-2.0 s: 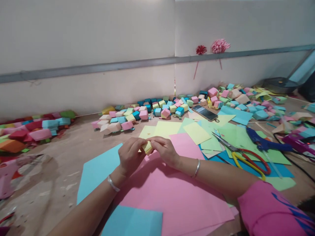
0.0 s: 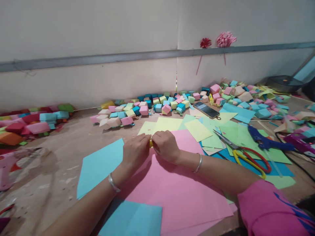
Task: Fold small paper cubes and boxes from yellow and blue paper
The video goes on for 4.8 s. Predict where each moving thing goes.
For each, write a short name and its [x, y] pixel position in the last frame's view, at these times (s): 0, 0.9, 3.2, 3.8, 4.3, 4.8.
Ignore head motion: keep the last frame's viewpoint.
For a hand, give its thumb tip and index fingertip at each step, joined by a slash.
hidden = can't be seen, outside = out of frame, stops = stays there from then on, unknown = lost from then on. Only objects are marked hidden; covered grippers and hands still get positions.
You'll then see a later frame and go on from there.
small yellow paper box: [151, 142] [152, 149] [156, 129] [140, 148] [134, 155] [131, 158]
right hand: [154, 141]/[153, 144] [153, 146]/[153, 151] [170, 121]/[158, 115] [141, 146]/[136, 131] [136, 161]/[126, 151] [134, 164]/[122, 154]

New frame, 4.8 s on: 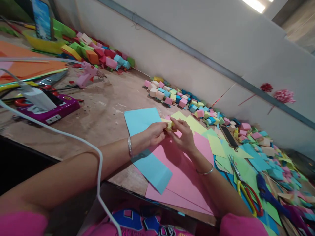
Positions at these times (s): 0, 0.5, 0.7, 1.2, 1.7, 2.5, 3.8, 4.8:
small yellow paper box: [168, 125] [169, 127] [168, 129] [169, 129] [168, 129] [171, 130] stops
left hand: [171, 128]/[174, 122] [172, 129]/[175, 124] [172, 127]/[174, 124] [171, 126]/[172, 125] [167, 124]/[173, 126] [177, 121]/[176, 125] [176, 129]/[179, 128] [175, 131]/[178, 128]
right hand: [170, 131]/[169, 118] [171, 131]/[170, 118] [170, 133]/[167, 121] [175, 134]/[168, 120] [178, 127]/[176, 128] [176, 131]/[175, 135] [174, 132]/[173, 136] [173, 133]/[170, 136]

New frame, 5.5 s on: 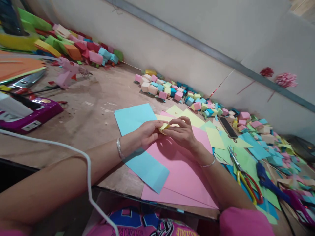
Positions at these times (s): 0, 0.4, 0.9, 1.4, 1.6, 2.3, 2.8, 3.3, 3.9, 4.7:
small yellow paper box: [164, 128] [164, 129] [164, 127] [163, 128] [164, 126] [190, 116] [188, 116] [192, 116] stops
blue square paper sheet: [135, 120] [135, 120] [135, 120] [135, 120] [135, 120] [137, 121] [138, 121] [151, 131] [154, 136] [161, 126]
blue square paper sheet with diagonal crease: hidden hidden hidden hidden hidden hidden hidden [133, 125] [131, 133] [145, 131]
left hand: [167, 127]/[173, 122] [168, 126]/[173, 123] [168, 125]/[174, 121] [169, 127]/[173, 123] [166, 124]/[170, 123] [158, 128]/[156, 114] [156, 129]/[152, 124] [149, 117]/[155, 110] [151, 127]/[149, 117] [157, 114]/[157, 110]
right hand: [167, 130]/[163, 133] [168, 128]/[165, 133] [166, 131]/[163, 133] [166, 131]/[162, 132] [168, 129]/[166, 126] [196, 115]/[193, 117] [193, 115]/[186, 115] [167, 128]/[167, 123] [174, 126]/[168, 121] [175, 128]/[169, 126]

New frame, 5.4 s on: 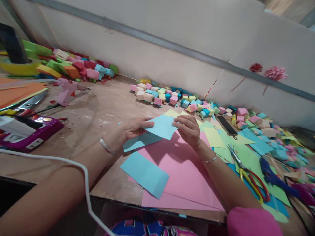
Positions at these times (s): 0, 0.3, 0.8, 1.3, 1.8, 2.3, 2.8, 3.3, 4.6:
blue square paper sheet: [161, 127] [162, 121] [165, 123] [164, 125] [167, 133] [168, 135] [174, 142] [178, 149] [186, 148]
left hand: [156, 126]/[158, 119] [152, 129]/[155, 118] [156, 128]/[158, 126] [160, 123]/[159, 122] [163, 130]/[163, 130] [163, 130]/[163, 132] [163, 140]/[167, 134] [164, 148]/[168, 148] [175, 152]/[179, 152]
right hand: [176, 126]/[172, 126] [175, 125]/[173, 127] [175, 125]/[178, 127] [173, 124]/[177, 128] [172, 122]/[171, 124] [173, 123]/[172, 126] [179, 129]/[178, 132] [180, 135]/[180, 137] [178, 135]/[181, 137]

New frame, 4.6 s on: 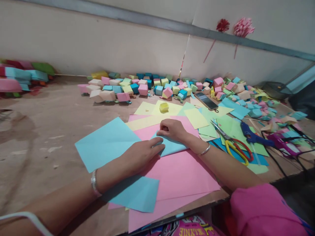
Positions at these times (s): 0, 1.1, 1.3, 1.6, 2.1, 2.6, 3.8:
blue square paper sheet: [167, 145] [166, 143] [167, 143] [167, 143] [164, 142] [159, 146] [172, 169]
left hand: [158, 152]/[163, 149] [160, 152]/[162, 150] [158, 152]/[161, 149] [157, 151]/[161, 149] [156, 157]/[160, 157] [121, 193]/[132, 179] [157, 183]/[155, 182]
right hand: [158, 131]/[162, 131] [162, 176]/[164, 152] [173, 168]/[175, 149] [188, 160]/[190, 146] [177, 166]/[176, 150] [179, 166]/[177, 151] [186, 174]/[179, 173]

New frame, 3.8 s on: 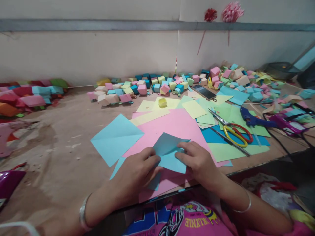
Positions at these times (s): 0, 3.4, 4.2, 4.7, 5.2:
blue square paper sheet: [170, 153] [153, 123] [158, 111] [158, 119] [158, 123]
right hand: [182, 156]/[176, 156] [171, 115]/[167, 114] [173, 105]/[170, 107] [168, 110]/[172, 114] [169, 110]/[171, 115]

